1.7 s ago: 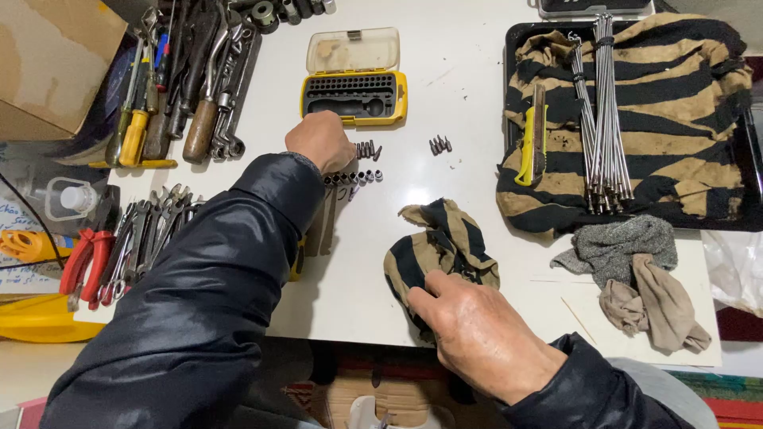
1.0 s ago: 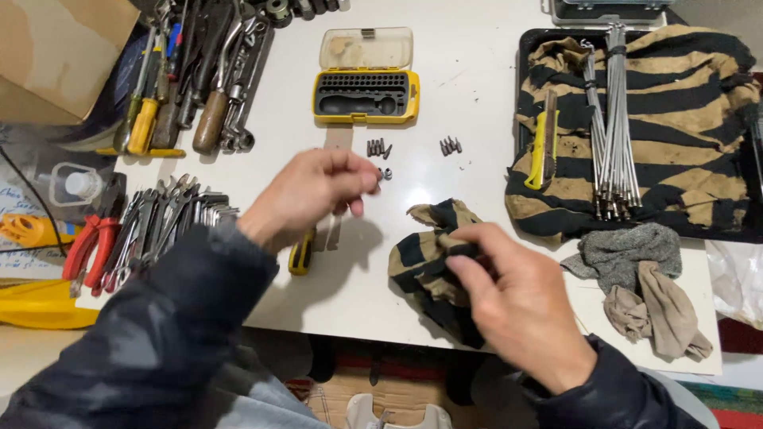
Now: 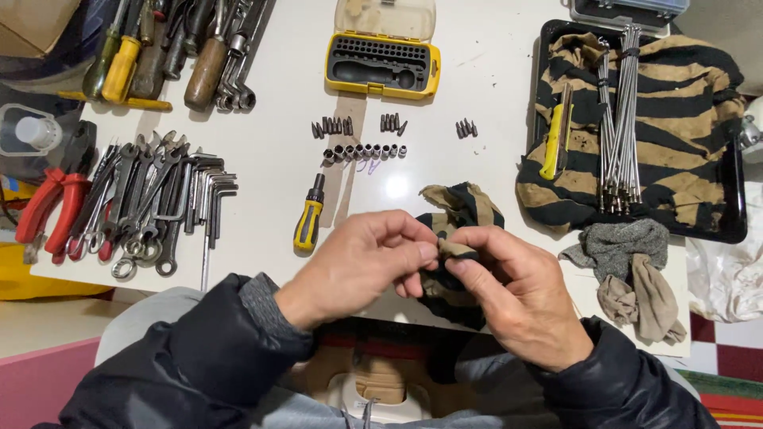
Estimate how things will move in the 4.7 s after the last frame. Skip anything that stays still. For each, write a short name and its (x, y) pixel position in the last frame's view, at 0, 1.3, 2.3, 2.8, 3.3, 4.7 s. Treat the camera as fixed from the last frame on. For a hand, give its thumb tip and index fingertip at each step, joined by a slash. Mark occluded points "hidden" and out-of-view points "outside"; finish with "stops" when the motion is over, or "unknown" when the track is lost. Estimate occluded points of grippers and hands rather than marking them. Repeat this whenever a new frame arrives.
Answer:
left hand: (435, 252)/(438, 251) (435, 254)/(425, 277) (424, 237)/(415, 262) (437, 254)/(422, 279) (432, 246)/(430, 261) (441, 239)/(440, 272)
right hand: (453, 264)/(443, 249) (452, 277)/(470, 290) (474, 246)/(461, 234) (452, 267)/(462, 280) (472, 239)/(469, 264) (460, 258)/(450, 251)

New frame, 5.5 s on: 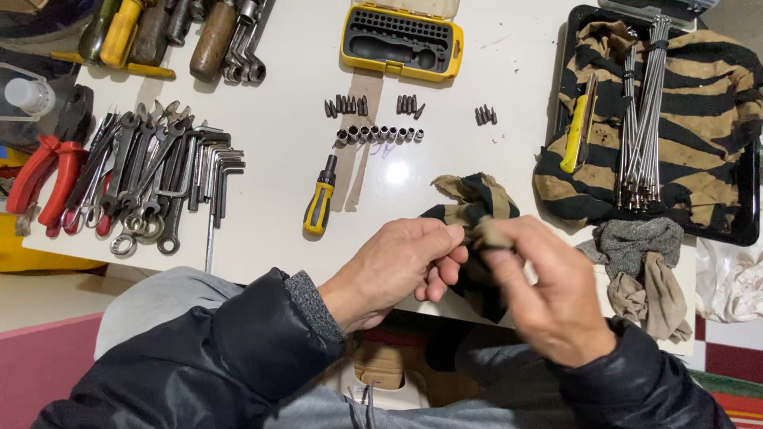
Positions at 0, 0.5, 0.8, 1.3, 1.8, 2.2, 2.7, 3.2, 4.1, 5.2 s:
left hand: (460, 230)/(463, 261) (466, 241)/(458, 243) (465, 241)/(462, 257) (467, 247)/(459, 258) (463, 248)/(451, 258) (460, 241)/(451, 270) (459, 254)/(452, 257) (456, 244)/(444, 274) (465, 251)/(456, 261) (463, 242)/(447, 280)
right hand: (495, 251)/(482, 243) (503, 229)/(497, 252) (488, 250)/(480, 235) (486, 255)/(474, 260) (480, 249)/(470, 257) (478, 260)/(475, 239) (476, 258)/(502, 279) (475, 269)/(470, 258) (479, 254)/(480, 265) (470, 278)/(475, 270)

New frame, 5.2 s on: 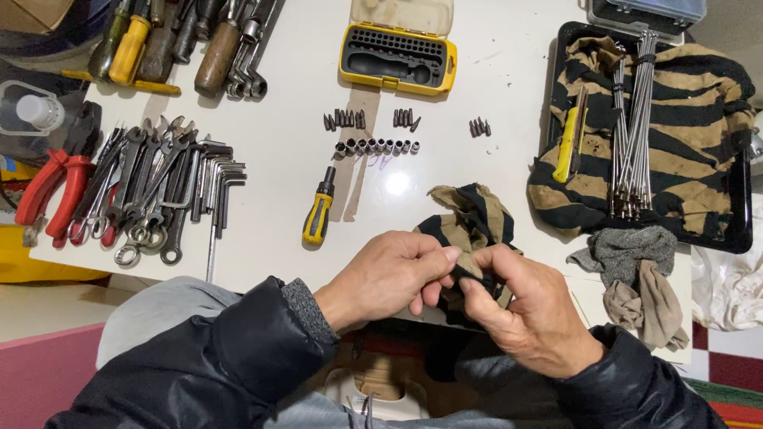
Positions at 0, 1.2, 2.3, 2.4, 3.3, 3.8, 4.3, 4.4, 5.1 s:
left hand: (459, 251)/(444, 288) (462, 253)/(449, 285) (458, 251)/(448, 287) (456, 245)/(446, 277) (459, 247)/(444, 272) (462, 268)/(458, 272) (460, 244)/(448, 281) (455, 235)/(444, 272) (455, 234)/(448, 262)
right hand: (467, 285)/(471, 278) (472, 277)/(471, 268) (472, 277)/(475, 283) (480, 263)/(469, 259) (481, 259)/(465, 234) (479, 275)/(501, 290) (475, 273)/(470, 275) (479, 262)/(467, 262) (492, 248)/(474, 235)

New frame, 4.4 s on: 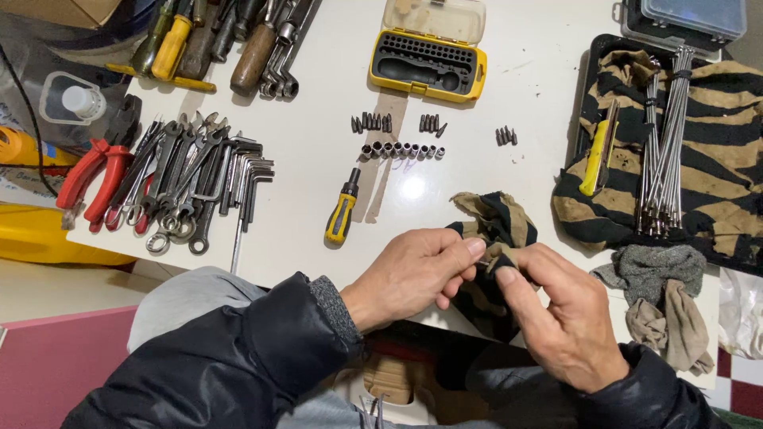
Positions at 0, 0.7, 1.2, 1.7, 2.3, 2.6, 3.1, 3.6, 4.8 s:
left hand: (481, 242)/(467, 279) (480, 242)/(472, 269) (477, 245)/(466, 263) (488, 264)/(483, 270) (487, 251)/(474, 284) (486, 252)/(473, 279) (489, 267)/(473, 286) (490, 273)/(476, 272) (487, 258)/(472, 291)
right hand: (505, 271)/(492, 271) (518, 258)/(499, 244) (533, 252)/(513, 250) (506, 269)/(494, 281) (506, 271)/(493, 264) (513, 262)/(499, 235) (501, 276)/(493, 289) (508, 263)/(509, 288) (497, 289)/(493, 285)

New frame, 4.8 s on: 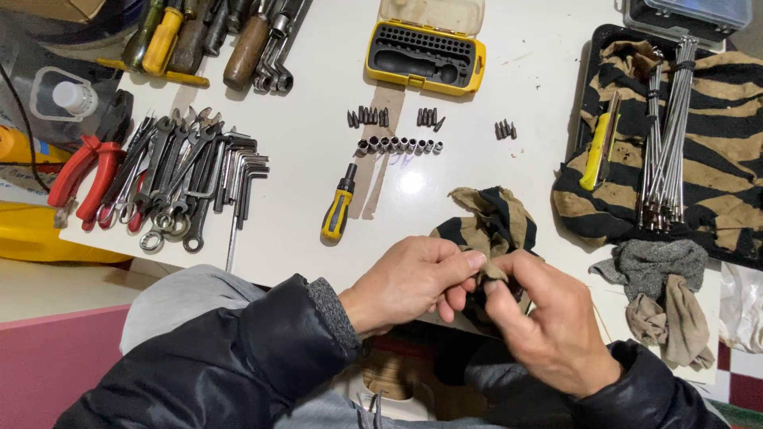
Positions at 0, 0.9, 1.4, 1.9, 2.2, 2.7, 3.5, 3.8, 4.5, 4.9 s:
left hand: (484, 255)/(468, 288) (489, 264)/(466, 278) (480, 245)/(458, 276) (476, 247)/(491, 262) (472, 235)/(470, 243) (469, 257)/(471, 263) (477, 258)/(473, 277) (483, 267)/(479, 283) (488, 269)/(489, 289) (490, 270)/(489, 289)
right hand: (493, 286)/(490, 282) (494, 272)/(485, 288) (490, 278)/(482, 271) (531, 249)/(518, 242) (528, 245)/(515, 236) (483, 273)/(480, 250) (495, 268)/(489, 257) (502, 274)/(496, 259) (524, 256)/(519, 240) (515, 255)/(506, 243)

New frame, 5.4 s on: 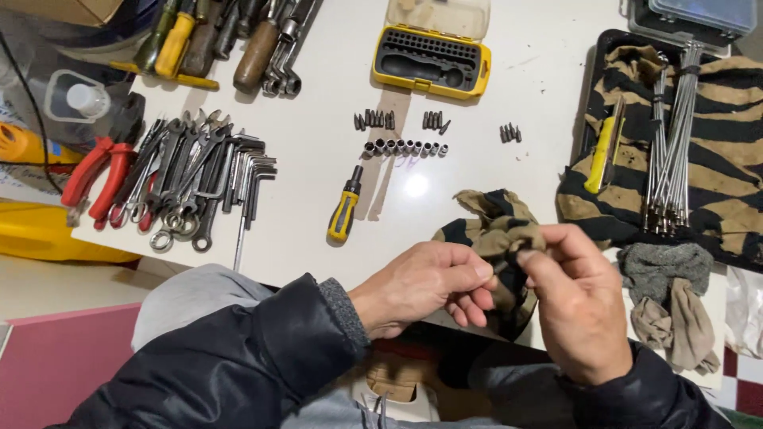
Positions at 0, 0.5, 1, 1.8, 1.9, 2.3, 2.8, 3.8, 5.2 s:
right hand: (525, 255)/(519, 241) (513, 259)/(512, 243) (515, 260)/(512, 248) (507, 268)/(506, 252) (509, 267)/(508, 250) (509, 272)/(510, 258) (515, 263)/(513, 254) (508, 264)/(504, 237) (536, 251)/(528, 231)

